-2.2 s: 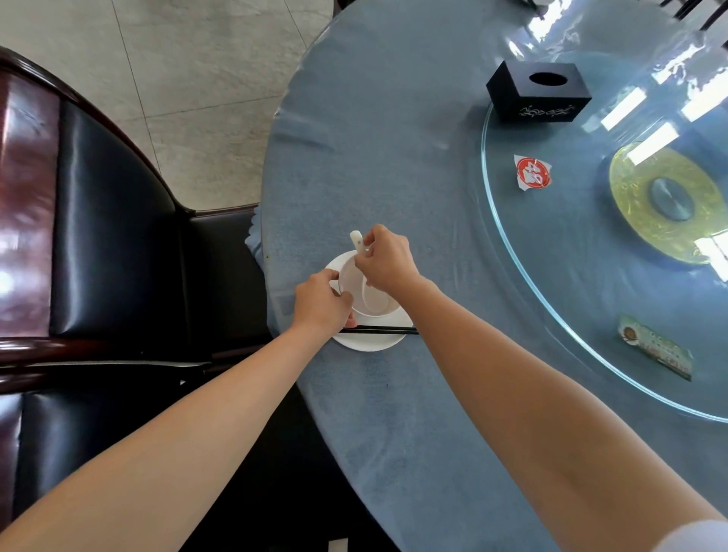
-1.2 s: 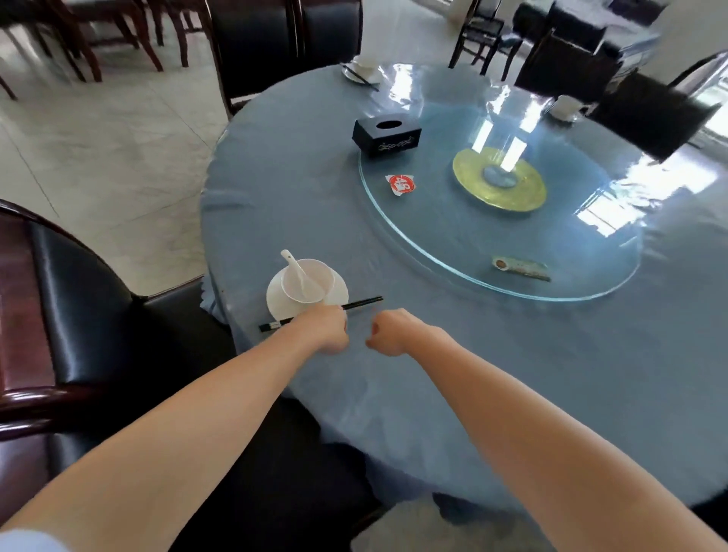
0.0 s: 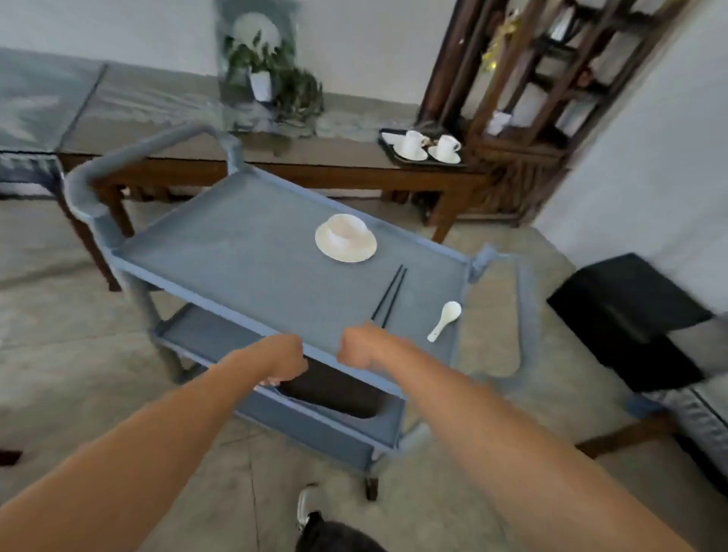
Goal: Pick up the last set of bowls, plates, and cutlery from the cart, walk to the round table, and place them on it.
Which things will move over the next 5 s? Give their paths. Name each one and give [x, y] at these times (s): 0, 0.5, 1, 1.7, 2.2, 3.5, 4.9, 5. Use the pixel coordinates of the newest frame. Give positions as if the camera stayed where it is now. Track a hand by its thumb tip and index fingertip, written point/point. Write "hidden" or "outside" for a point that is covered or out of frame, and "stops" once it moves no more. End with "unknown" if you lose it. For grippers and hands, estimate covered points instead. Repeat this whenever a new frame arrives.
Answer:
white plate with bowl: [346, 238] [346, 238] [346, 238] [346, 238] [345, 239] outside hidden hidden
pair of black chopsticks: [389, 299] [389, 299] [401, 281] [364, 194] [318, 213] outside hidden hidden
white ceramic spoon: [446, 319] [446, 319] [444, 311] [402, 240] [373, 229] outside hidden hidden
left hand: [297, 361]/[292, 368] [357, 333]/[354, 341] [389, 316]/[381, 300] [365, 222]/[354, 219] [331, 230]/[324, 228] outside unknown
right hand: [341, 354]/[350, 350] [425, 336]/[429, 344] [437, 327]/[436, 327] [393, 240]/[396, 253] [360, 244]/[370, 240] outside unknown

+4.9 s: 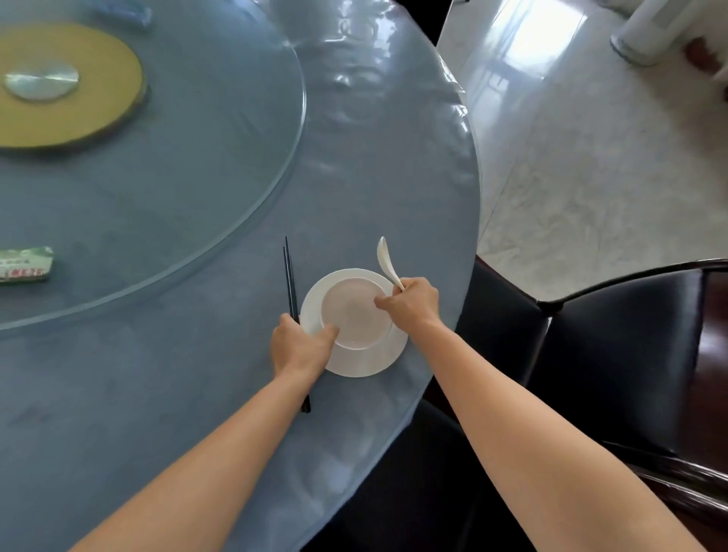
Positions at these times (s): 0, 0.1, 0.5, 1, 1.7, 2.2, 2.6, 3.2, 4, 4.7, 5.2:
pair of black chopsticks: [295, 318] [296, 318] [295, 325] [304, 357] [332, 341] [381, 286] [414, 278] [427, 328] [407, 338] [427, 296] [387, 305]
white ceramic spoon: [388, 264] [386, 262] [397, 276] [351, 365] [343, 361] [324, 398] [297, 381] [340, 465] [360, 468] [306, 407] [267, 375]
left hand: [333, 326]/[304, 328] [336, 324]/[304, 328] [291, 319]/[314, 343] [333, 353]/[324, 367] [356, 330]/[358, 352] [343, 377]/[325, 405] [333, 372]/[327, 373] [375, 468]/[376, 457] [401, 485]/[395, 467] [331, 389]/[334, 399] [280, 347]/[287, 371]
right hand: [380, 303]/[395, 306] [378, 301]/[394, 304] [378, 287]/[414, 315] [364, 372]/[383, 391] [347, 310]/[353, 317] [407, 233]/[398, 249] [449, 235]/[440, 252] [456, 287]/[450, 300] [413, 355]/[405, 363] [428, 350]/[426, 353] [403, 339]/[404, 344]

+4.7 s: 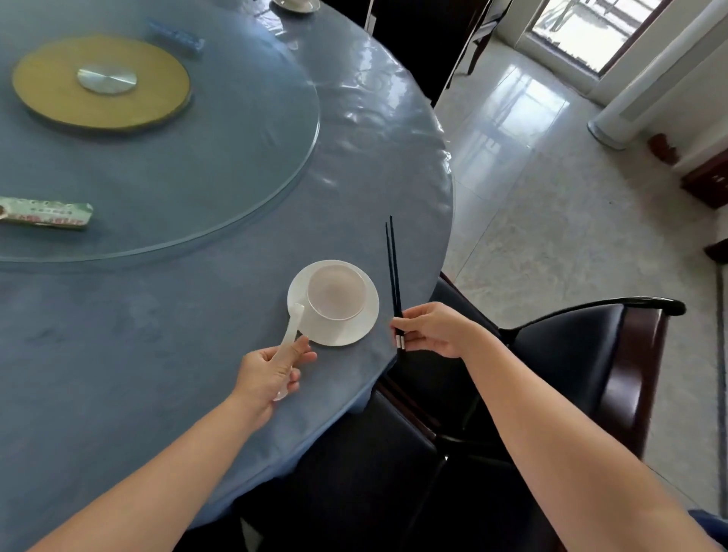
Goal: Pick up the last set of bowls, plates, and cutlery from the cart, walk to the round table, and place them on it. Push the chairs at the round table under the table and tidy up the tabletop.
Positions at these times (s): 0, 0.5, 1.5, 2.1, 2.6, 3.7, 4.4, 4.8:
pair of black chopsticks: [396, 287] [363, 294] stops
white ceramic spoon: [287, 347] [254, 334] [259, 331] [271, 324] [334, 317] [322, 303] stops
left hand: [309, 335]/[309, 351] [270, 311]/[272, 333] [278, 313]/[277, 335] [273, 313]/[288, 326] [338, 301]/[347, 318] [313, 286]/[321, 284] [288, 314]/[292, 307] [350, 417]/[357, 425]
right hand: [390, 324]/[388, 328] [372, 320]/[372, 326] [382, 312]/[391, 310] [351, 287]/[357, 298] [328, 277]/[331, 285] [309, 308]/[306, 311] [305, 345]/[299, 344] [407, 460]/[393, 458]

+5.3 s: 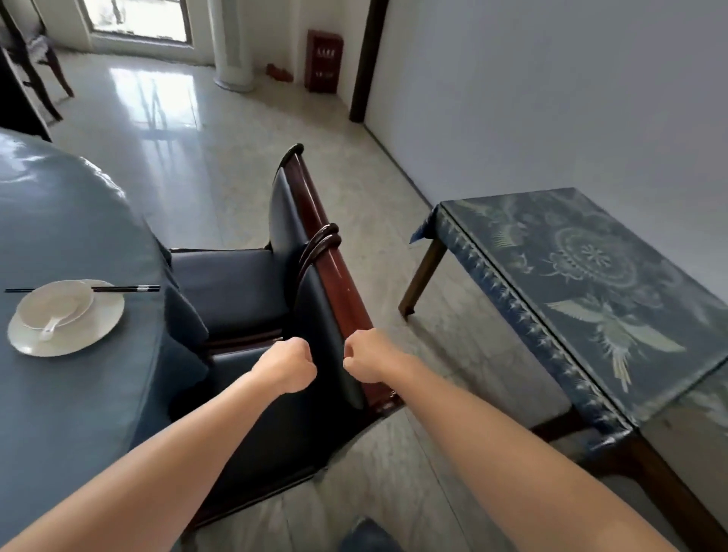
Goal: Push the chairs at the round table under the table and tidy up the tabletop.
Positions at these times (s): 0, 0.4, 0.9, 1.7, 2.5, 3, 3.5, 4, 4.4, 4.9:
left hand: [300, 366]/[307, 371] [400, 302]/[401, 302] [378, 263]/[371, 261] [313, 269]/[307, 281] [160, 301]/[158, 312] [112, 366]/[93, 392] [102, 358]/[62, 388] [102, 357]/[74, 387] [101, 356]/[75, 386] [65, 348]/[86, 357]
right hand: [350, 359]/[349, 363] [441, 319]/[439, 328] [407, 269]/[407, 277] [335, 223]/[305, 240] [173, 241]/[171, 243] [119, 276]/[101, 273] [117, 276]/[102, 275] [116, 278]/[102, 276] [113, 277]/[102, 275] [87, 264]/[106, 274]

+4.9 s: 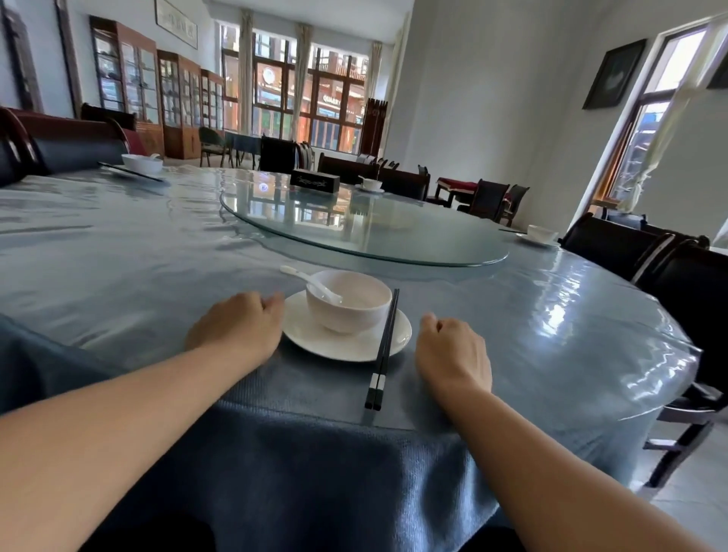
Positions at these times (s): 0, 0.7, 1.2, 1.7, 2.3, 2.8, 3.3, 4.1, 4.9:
pair of black chopsticks: [384, 347] [379, 341] [372, 344] [368, 346] [376, 329] stops
left hand: [275, 290]/[265, 322] [268, 302]/[260, 324] [267, 302]/[258, 324] [269, 302]/[257, 324] [251, 318]/[241, 324] [318, 447]/[277, 423] unknown
right hand: [433, 316]/[429, 350] [400, 315]/[410, 342] [389, 319]/[398, 334] [391, 329]/[397, 338] [425, 333]/[414, 336] [471, 474]/[466, 497] unknown

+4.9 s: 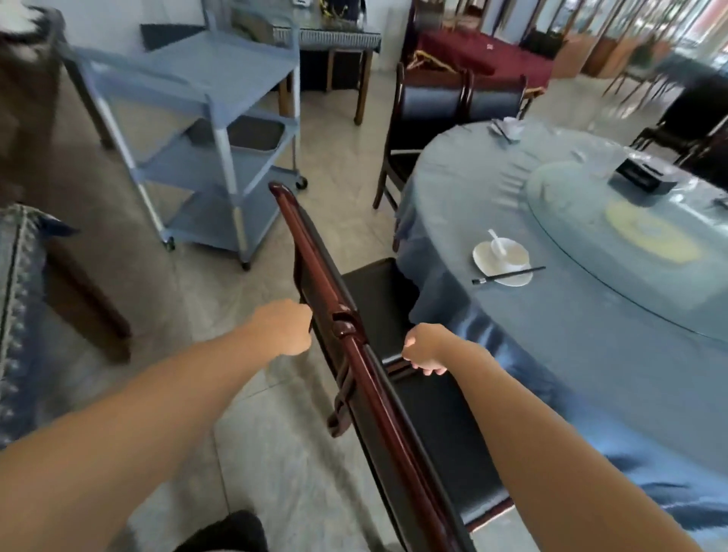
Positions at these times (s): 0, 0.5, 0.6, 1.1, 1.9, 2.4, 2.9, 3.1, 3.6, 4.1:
left hand: [301, 331]/[295, 331] [286, 189]/[285, 192] [279, 170]/[278, 174] [277, 118]/[273, 117] [341, 105]/[337, 105] [403, 54]/[402, 58] [454, 56]/[455, 58] [457, 65]/[459, 66] [477, 52]/[480, 57] [487, 71]/[490, 76]
right hand: [411, 352]/[411, 358] [334, 231]/[337, 236] [330, 214]/[332, 222] [317, 153]/[317, 160] [368, 119]/[370, 126] [414, 66]/[420, 77] [458, 69]/[462, 80] [463, 77]/[463, 88] [466, 54]/[462, 63] [474, 73]/[467, 81]

